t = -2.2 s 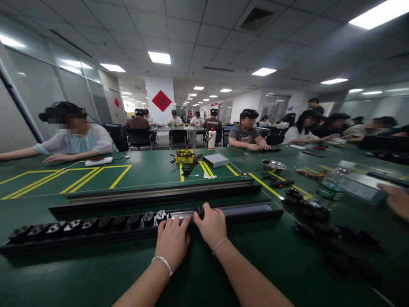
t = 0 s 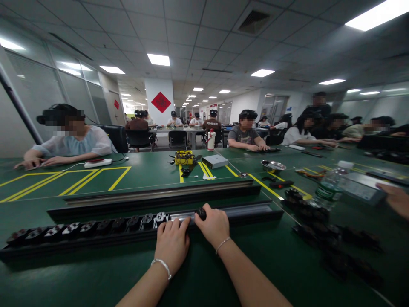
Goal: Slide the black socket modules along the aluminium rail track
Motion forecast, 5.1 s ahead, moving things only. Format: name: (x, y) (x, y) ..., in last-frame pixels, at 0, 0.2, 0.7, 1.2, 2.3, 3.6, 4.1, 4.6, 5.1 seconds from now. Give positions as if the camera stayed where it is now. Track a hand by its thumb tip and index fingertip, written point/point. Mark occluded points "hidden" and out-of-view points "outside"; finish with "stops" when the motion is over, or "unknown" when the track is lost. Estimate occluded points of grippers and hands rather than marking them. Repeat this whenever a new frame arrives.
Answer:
right hand: (198, 214)/(204, 215) (198, 214)/(204, 214) (199, 214)/(204, 214) (199, 214)/(205, 212) stops

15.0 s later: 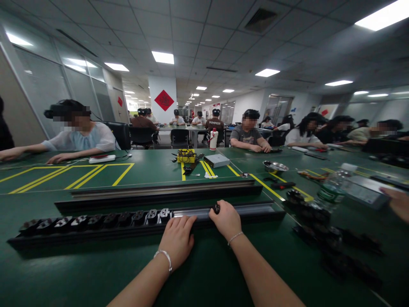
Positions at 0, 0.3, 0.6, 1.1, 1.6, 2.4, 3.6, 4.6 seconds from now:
black socket module: (217, 208) (217, 208) (217, 208) (217, 208) (218, 208) (220, 208) (222, 208) (226, 208)

